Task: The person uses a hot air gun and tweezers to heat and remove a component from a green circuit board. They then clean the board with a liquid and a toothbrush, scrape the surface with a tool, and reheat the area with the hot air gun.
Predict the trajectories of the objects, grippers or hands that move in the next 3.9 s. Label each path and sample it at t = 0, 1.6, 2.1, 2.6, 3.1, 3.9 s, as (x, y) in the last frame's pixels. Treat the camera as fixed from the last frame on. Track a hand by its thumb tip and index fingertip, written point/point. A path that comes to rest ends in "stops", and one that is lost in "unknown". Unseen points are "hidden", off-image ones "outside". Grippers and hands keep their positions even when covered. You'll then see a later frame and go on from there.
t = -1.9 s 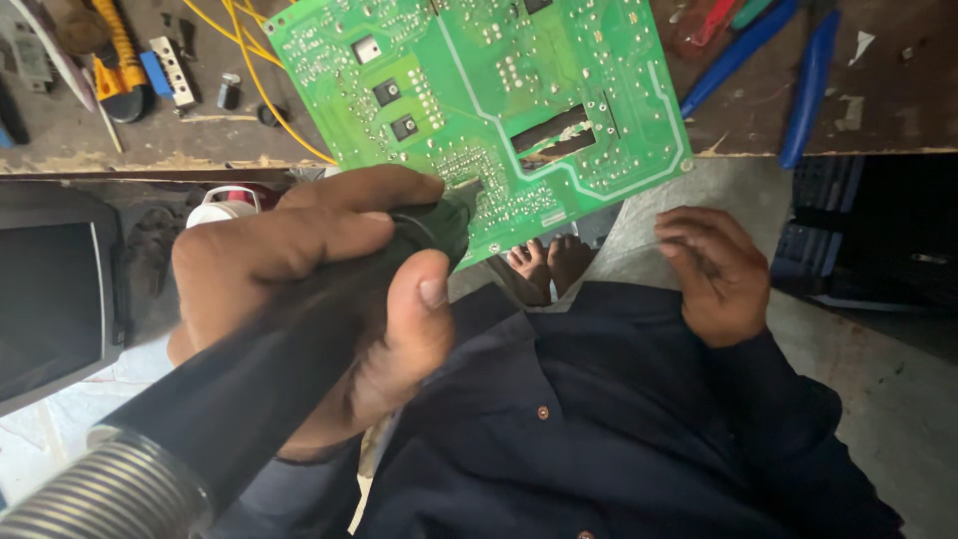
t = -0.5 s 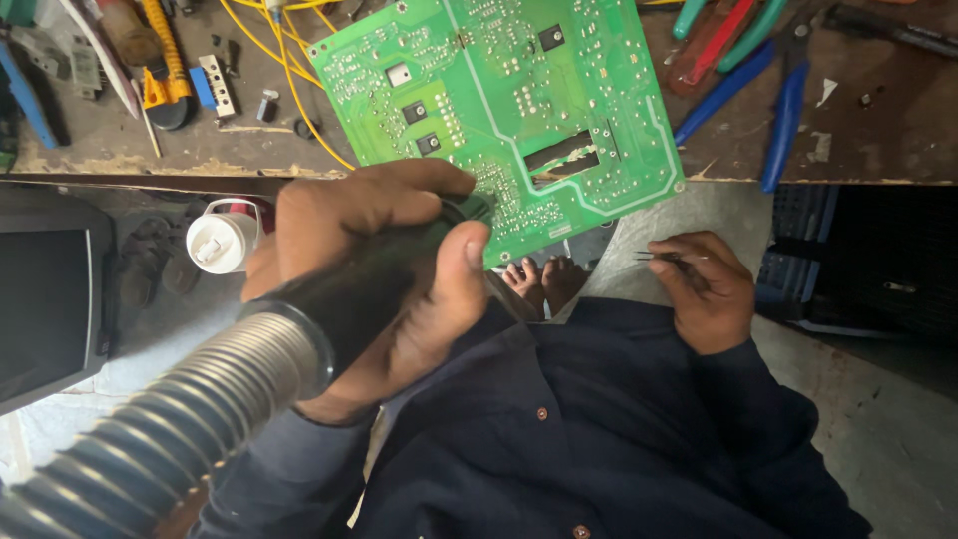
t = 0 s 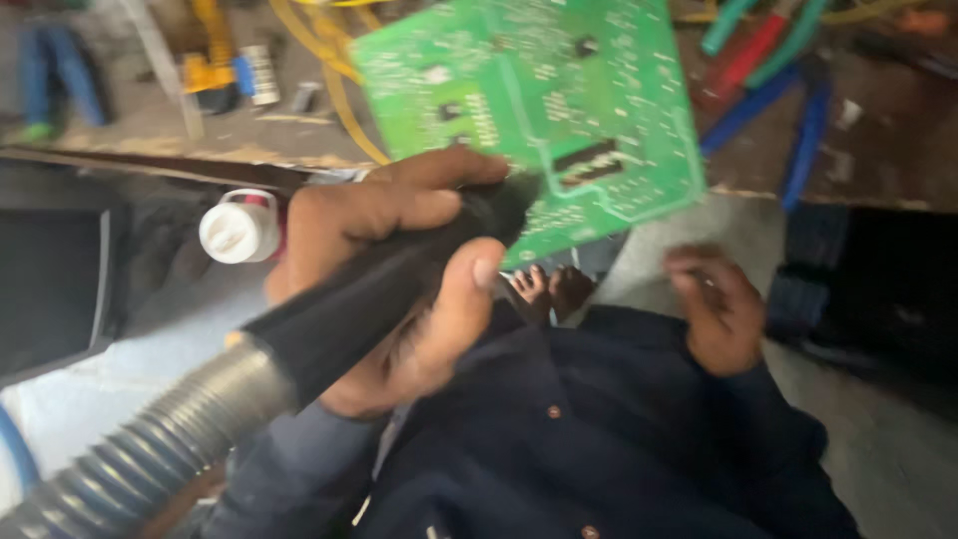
black hot air gun with blue hose: (386, 284) hidden outside outside outside outside
metal tweezers: hidden hidden (667, 291) (470, 330) (505, 309) (531, 293)
right hand: (684, 280)/(681, 272) (604, 312)/(619, 310) (604, 291)/(619, 288) (386, 320)/(428, 302) (414, 316)/(457, 284) (452, 301)/(498, 282)

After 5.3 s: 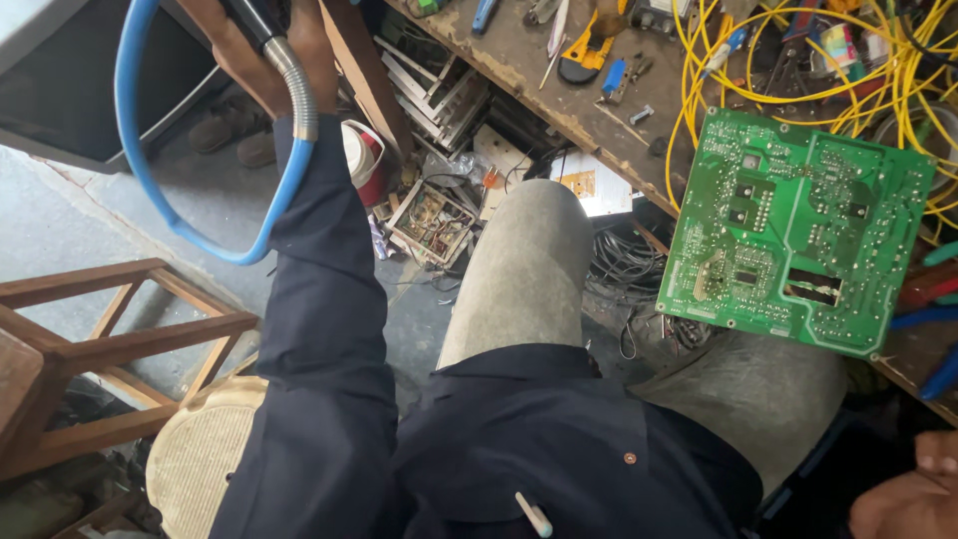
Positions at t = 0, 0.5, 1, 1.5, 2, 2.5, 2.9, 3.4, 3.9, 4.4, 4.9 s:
black hot air gun with blue hose: hidden hidden (244, 22) (589, 473) (796, 474) (827, 340) (845, 317) (865, 318) (867, 313) (873, 303) (850, 280)
metal tweezers: hidden hidden hidden hidden outside outside outside outside outside (957, 351) (934, 339)
right hand: (864, 468)/(914, 433) (862, 465)/(900, 460) (896, 439)/(902, 464) outside outside outside outside outside (947, 343)/outside (914, 338)/(944, 333) (890, 329)/(923, 320)

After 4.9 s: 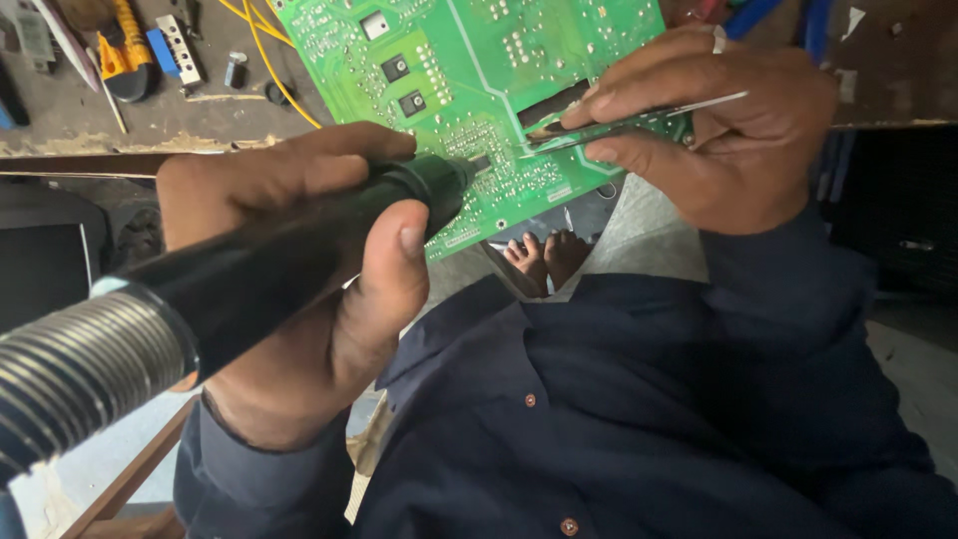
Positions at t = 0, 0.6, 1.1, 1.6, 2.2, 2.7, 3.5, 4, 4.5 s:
black hot air gun with blue hose: (292, 252) (302, 236) (282, 254) (297, 255) (305, 260) (307, 255) (292, 270) (282, 256) (282, 285)
left hand: (423, 224)/(320, 186) (444, 200)/(359, 161) (430, 212)/(354, 187) (435, 220)/(355, 189) (440, 230)/(347, 189) (447, 221)/(366, 188) (426, 240)/(353, 205) (418, 232)/(351, 208) (424, 235)/(333, 197)

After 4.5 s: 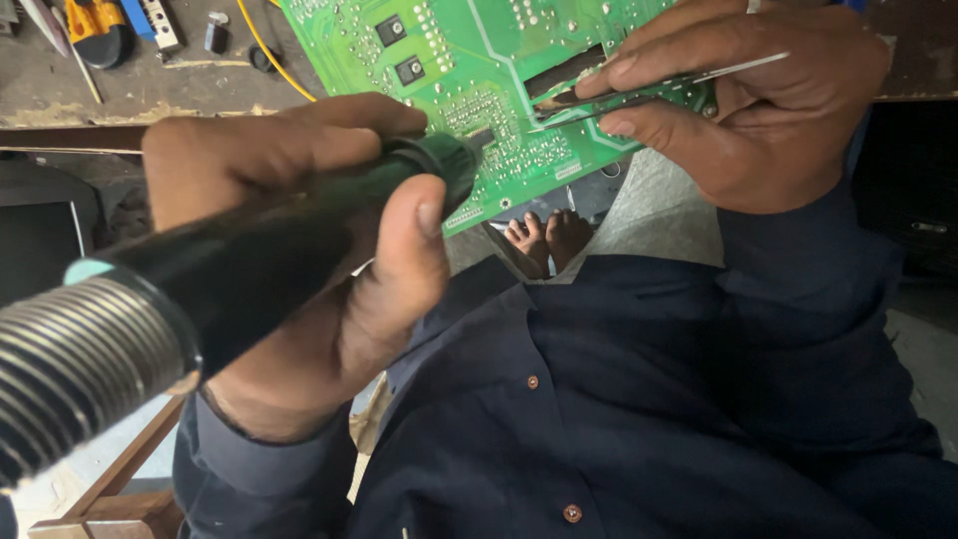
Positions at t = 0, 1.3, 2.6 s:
left hand: (448, 187)/(350, 144) (451, 198)/(371, 157) (444, 195)/(388, 178)

